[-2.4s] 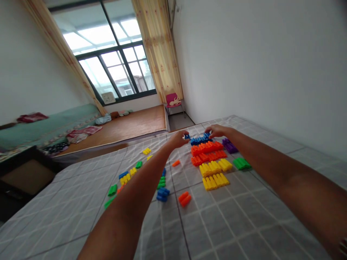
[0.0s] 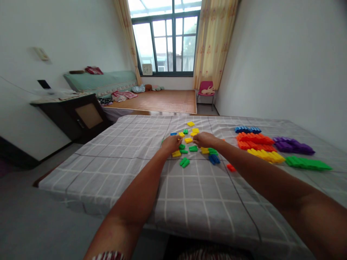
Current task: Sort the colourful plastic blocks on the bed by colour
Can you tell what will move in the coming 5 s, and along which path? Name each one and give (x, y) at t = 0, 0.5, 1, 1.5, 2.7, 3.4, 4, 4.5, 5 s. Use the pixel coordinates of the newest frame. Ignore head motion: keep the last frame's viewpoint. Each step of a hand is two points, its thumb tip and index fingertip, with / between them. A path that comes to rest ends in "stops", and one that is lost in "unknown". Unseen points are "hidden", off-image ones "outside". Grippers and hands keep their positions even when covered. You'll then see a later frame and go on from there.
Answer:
green plastic block: (182, 147) (185, 147) (183, 151) (185, 147) (311, 153) (304, 155) hidden hidden hidden
green plastic block: (193, 149) (193, 148) (196, 146) (207, 143) (323, 155) (321, 156) hidden hidden hidden
left hand: (182, 140)/(182, 141) (183, 149)/(188, 143) (180, 146)/(185, 147) (186, 150)/(187, 145) (315, 160)/(316, 151) (307, 161)/(305, 149) (272, 138)/(271, 134) (222, 136)/(216, 132) (186, 144)/(185, 142)
right hand: (192, 143)/(194, 144) (195, 154)/(192, 145) (198, 151)/(194, 144) (207, 149)/(206, 143) (327, 161)/(314, 147) (320, 162)/(308, 148) (323, 154)/(310, 150) (319, 157)/(311, 152) unknown

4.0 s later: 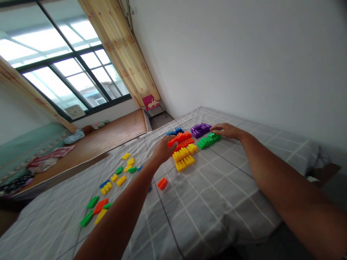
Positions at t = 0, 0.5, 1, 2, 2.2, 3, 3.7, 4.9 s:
green plastic block: (133, 170) (133, 170) (133, 170) (130, 179) (128, 181) (126, 182) (161, 165) (211, 149)
green plastic block: (147, 180) (147, 180) (147, 180) (149, 173) (147, 174) (154, 149) (219, 150) (218, 147)
left hand: (176, 143)/(176, 138) (139, 166)/(139, 161) (110, 198)/(114, 192) (130, 183)/(131, 175) (133, 183)/(133, 175) (124, 185)/(131, 176) (160, 169)/(162, 162) (167, 166)/(171, 162)

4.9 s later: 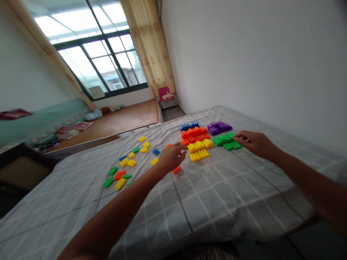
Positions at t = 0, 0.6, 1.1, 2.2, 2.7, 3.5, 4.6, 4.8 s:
green plastic block: (113, 170) (113, 170) (108, 179) (225, 145) (234, 143) hidden hidden hidden
green plastic block: (136, 149) (136, 149) (138, 155) (238, 140) (239, 141) hidden hidden hidden
green plastic block: (109, 182) (109, 182) (109, 182) (109, 182) (109, 182) (109, 182) (114, 174) (110, 172)
green plastic block: (130, 189) (130, 189) (130, 189) (130, 189) (130, 189) (130, 189) (138, 179) (141, 169)
left hand: (184, 152)/(187, 150) (113, 171)/(117, 168) (110, 183)/(118, 174) (223, 151)/(225, 145) (233, 147)/(230, 144) (119, 166)/(121, 163) (116, 178)/(115, 171) (112, 175)/(111, 170)
right hand: (235, 140)/(234, 140) (148, 160)/(144, 159) (137, 157)/(135, 156) (242, 144)/(236, 138) (242, 144)/(237, 139) (234, 131)/(230, 128) (139, 186)/(133, 180) (140, 175)/(139, 168)

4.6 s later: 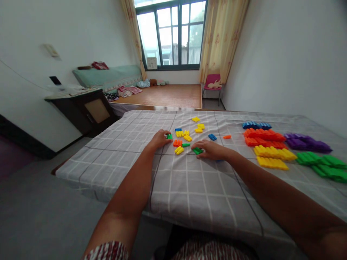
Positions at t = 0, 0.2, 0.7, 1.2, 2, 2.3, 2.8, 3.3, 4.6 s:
green plastic block: (169, 136) (167, 134) (230, 128) (336, 163) hidden hidden hidden hidden hidden
green plastic block: (198, 151) (203, 144) outside outside hidden hidden hidden hidden hidden
blue plastic block: (219, 154) (219, 154) (219, 154) (219, 154) (219, 154) (219, 154) (219, 155) (228, 156) (260, 123)
left hand: (171, 141)/(170, 134) (170, 137)/(168, 132) (231, 134)/(228, 128) (335, 170)/(339, 163) (225, 131)/(223, 128) (179, 137)/(179, 136) (185, 141)/(185, 139) (206, 132)/(207, 131) (176, 130)/(179, 130)
right hand: (196, 157)/(191, 149) (201, 149)/(200, 142) outside outside/(345, 164) outside (254, 149)/(247, 145) (217, 163)/(217, 153) (229, 163)/(225, 153) (259, 112)/(261, 116)

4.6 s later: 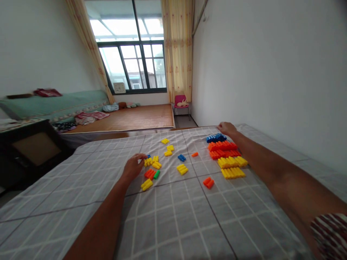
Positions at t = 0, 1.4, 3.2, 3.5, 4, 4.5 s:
blue plastic block: (182, 157) (194, 140) hidden hidden hidden hidden
blue plastic block: (148, 156) (148, 156) (167, 147) (211, 127) (219, 134) hidden
right hand: (216, 127)/(218, 130) (197, 145)/(191, 140) (173, 146)/(172, 141) (211, 132)/(206, 125) (222, 136)/(215, 130) unknown

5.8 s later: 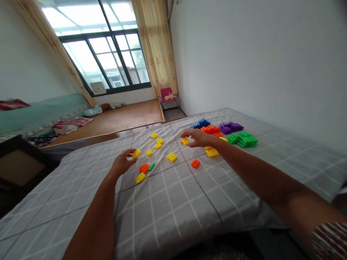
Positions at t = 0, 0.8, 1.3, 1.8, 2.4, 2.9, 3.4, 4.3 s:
yellow plastic block: (172, 157) (172, 157) (172, 157) (172, 157) (173, 161) (186, 164) (205, 144) (226, 142)
yellow plastic block: (136, 153) (216, 150) (216, 151) hidden hidden hidden hidden hidden
yellow plastic block: (185, 141) (229, 146) (227, 149) hidden hidden hidden hidden hidden
yellow plastic block: (155, 135) (155, 135) (155, 135) (155, 135) (155, 136) (161, 140) (169, 146) (208, 146)
left hand: (139, 158)/(138, 152) (217, 153)/(217, 149) (216, 153)/(216, 150) (160, 152)/(162, 150) (149, 142)/(152, 138) unknown
right hand: (188, 145)/(181, 140) (233, 147)/(227, 145) (235, 150)/(232, 148) (206, 148)/(206, 148) (172, 166)/(167, 165) (187, 168)/(178, 164) (203, 140)/(200, 142) (227, 146)/(222, 141)

